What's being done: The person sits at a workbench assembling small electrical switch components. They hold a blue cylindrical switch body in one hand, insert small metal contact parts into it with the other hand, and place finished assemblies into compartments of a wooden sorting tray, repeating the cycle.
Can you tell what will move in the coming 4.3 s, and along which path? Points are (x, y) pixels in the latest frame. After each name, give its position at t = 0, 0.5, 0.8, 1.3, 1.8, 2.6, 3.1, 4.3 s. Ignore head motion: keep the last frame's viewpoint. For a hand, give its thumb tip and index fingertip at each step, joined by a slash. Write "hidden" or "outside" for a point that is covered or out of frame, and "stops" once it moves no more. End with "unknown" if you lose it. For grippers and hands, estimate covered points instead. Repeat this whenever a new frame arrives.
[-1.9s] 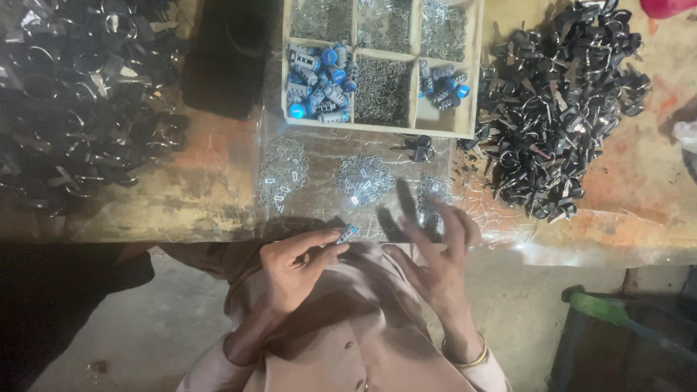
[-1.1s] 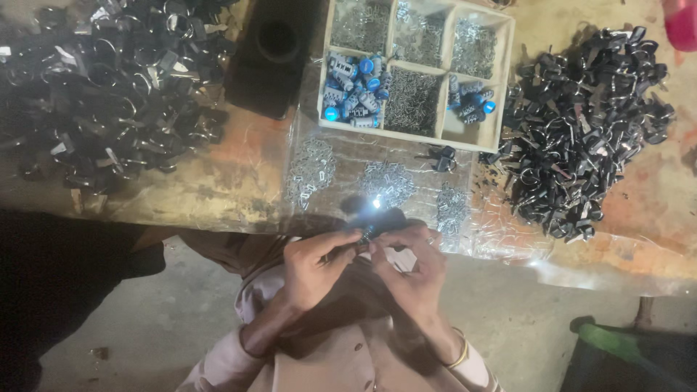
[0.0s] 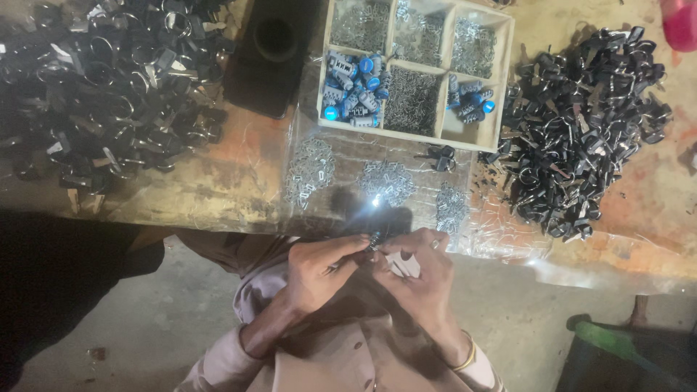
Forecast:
bunch of black-headed keys: (441, 157) (441, 157) (441, 157) (450, 164) (411, 234) (390, 246) hidden hidden
left hand: (356, 256)/(362, 239) (357, 257)/(362, 240) (363, 257)/(367, 246) (369, 253)/(368, 238) (370, 246)/(372, 234) (363, 259)/(352, 239) (367, 252)/(354, 227) (443, 108)/(455, 91)
right hand: (380, 260)/(391, 250) (376, 258)/(388, 249) (376, 260)/(383, 236) (443, 175)/(452, 158) (412, 243)/(414, 228) (391, 258)/(380, 242) outside (566, 173)/(570, 154)

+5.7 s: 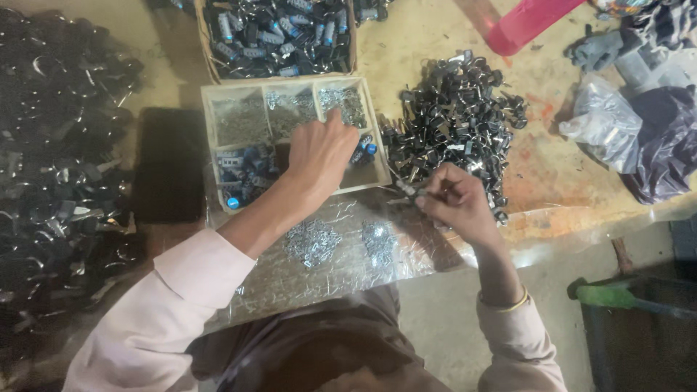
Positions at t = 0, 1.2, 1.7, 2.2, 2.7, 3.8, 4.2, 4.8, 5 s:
bunch of black-headed keys: (412, 194) (357, 223) (356, 237) (332, 248) (340, 255) (375, 203) (386, 204) hidden hidden
blue-capped metal cylinder: hidden hidden hidden hidden hidden hidden (288, 196) (277, 162) (277, 162)
left hand: (331, 153)/(336, 148) (350, 246)/(343, 197) (325, 252)/(323, 227) (324, 266)/(292, 266) (332, 258)/(307, 273) (298, 220)/(282, 245) (288, 206)/(297, 187) (275, 176)/(271, 154) (274, 176)/(270, 153)
right hand: (422, 200)/(433, 192) (378, 220)/(367, 209) (370, 231)/(356, 222) (397, 237)/(398, 237) (342, 283)/(329, 255) (388, 206)/(388, 189) (378, 206)/(385, 193) (297, 177)/(298, 165) (303, 161)/(299, 149)

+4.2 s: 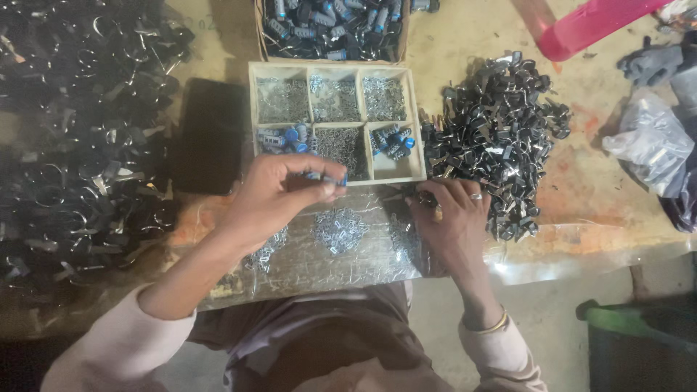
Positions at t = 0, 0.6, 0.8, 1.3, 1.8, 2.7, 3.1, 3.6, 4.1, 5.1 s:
blue-capped metal cylinder: (331, 180) (323, 144) (323, 145) (321, 145) (321, 149) (320, 154) (319, 156) (317, 154) stops
left hand: (330, 190)/(341, 172) (320, 158)/(319, 136) (320, 158)/(318, 135) (319, 154)/(316, 132) (320, 159)/(315, 141) (319, 165)/(315, 148) (321, 164)/(315, 148) (317, 162)/(313, 145) (313, 161)/(311, 145) (312, 158)/(310, 143)
right hand: (414, 200)/(423, 188) (336, 162)/(338, 151) (345, 147)/(343, 135) (345, 137)/(341, 131) (338, 146)/(334, 137) (337, 153)/(329, 142) (333, 156)/(325, 142) (334, 159)/(323, 145) (327, 152)/(323, 138) (337, 147)/(326, 138)

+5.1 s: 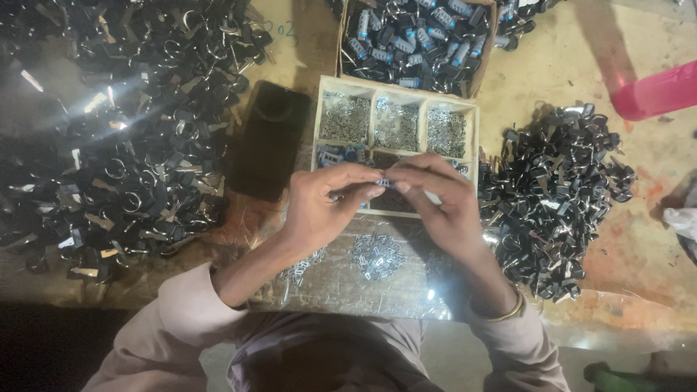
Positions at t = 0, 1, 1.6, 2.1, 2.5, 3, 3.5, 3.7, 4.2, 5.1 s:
blue-capped metal cylinder: (384, 182) (389, 185) (387, 185) (384, 185) (382, 184) (382, 185) (388, 186) (390, 186) (385, 187) (361, 219)
left hand: (376, 190)/(377, 174) (377, 191)/(378, 179) (375, 194)/(376, 182) (376, 194)/(376, 180) (373, 192)/(374, 178) (374, 195)/(375, 182) (376, 197)/(375, 183) (376, 197)/(376, 185) (376, 196)/(376, 184) (348, 230)/(344, 215)
right hand: (403, 183)/(395, 172) (404, 176)/(398, 176) (403, 175)/(393, 174) (394, 179)/(386, 176) (392, 182)/(383, 176) (394, 185)/(389, 173) (410, 177)/(407, 169) (417, 177)/(410, 170) (398, 187)/(390, 177) (407, 280)/(429, 287)

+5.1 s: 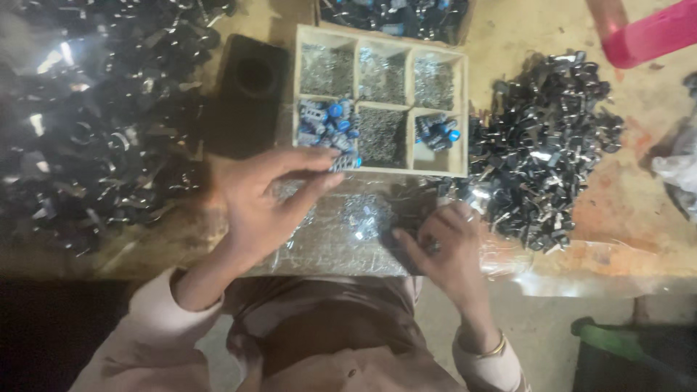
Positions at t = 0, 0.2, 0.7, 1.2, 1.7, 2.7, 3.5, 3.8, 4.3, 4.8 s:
blue-capped metal cylinder: (346, 163) (294, 208) (252, 270) (273, 274) (346, 273) (355, 270) (345, 267) stops
left hand: (333, 177)/(328, 159) (285, 222)/(273, 207) (251, 281)/(238, 264) (272, 286)/(260, 271) (340, 285)/(334, 268) (348, 285)/(344, 269) (339, 281)/(334, 265) (337, 281)/(334, 265) (341, 280)/(336, 266) (337, 285)/(338, 269)
right hand: (398, 234)/(420, 240) (345, 264)/(357, 244) (301, 291)/(292, 257) (311, 288)/(303, 266) (374, 271)/(378, 262) (418, 257)/(424, 239) (399, 271)/(420, 235) (394, 280)/(408, 252) (382, 288)/(376, 277) (357, 282)/(366, 267)

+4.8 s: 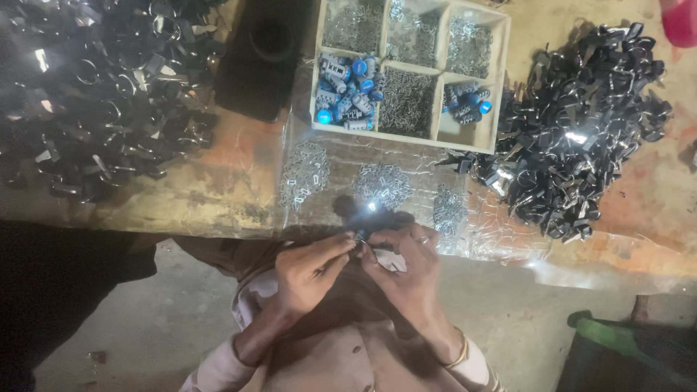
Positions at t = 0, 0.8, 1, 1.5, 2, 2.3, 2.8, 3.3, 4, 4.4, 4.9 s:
blue-capped metal cylinder: (360, 237) (335, 236) (336, 236) (367, 241) (379, 250) (387, 256) (364, 241) (365, 238) (367, 243) (355, 239) (354, 237)
left hand: (346, 255)/(348, 238) (329, 250)/(323, 236) (329, 251)/(325, 237) (355, 256)/(355, 237) (362, 263)/(368, 250) (371, 268)/(375, 253) (354, 254)/(353, 238) (356, 255)/(355, 236) (358, 257)/(357, 242) (343, 254)/(344, 238) (346, 252)/(344, 235)
right hand: (367, 253)/(378, 239) (355, 259)/(364, 228) (366, 261)/(358, 245) (379, 253)/(383, 234) (382, 266)/(387, 257) (422, 256)/(423, 243) (409, 257)/(423, 235) (380, 255)/(383, 246) (373, 258)/(379, 245) (393, 253)/(405, 229) (379, 255)/(377, 248)

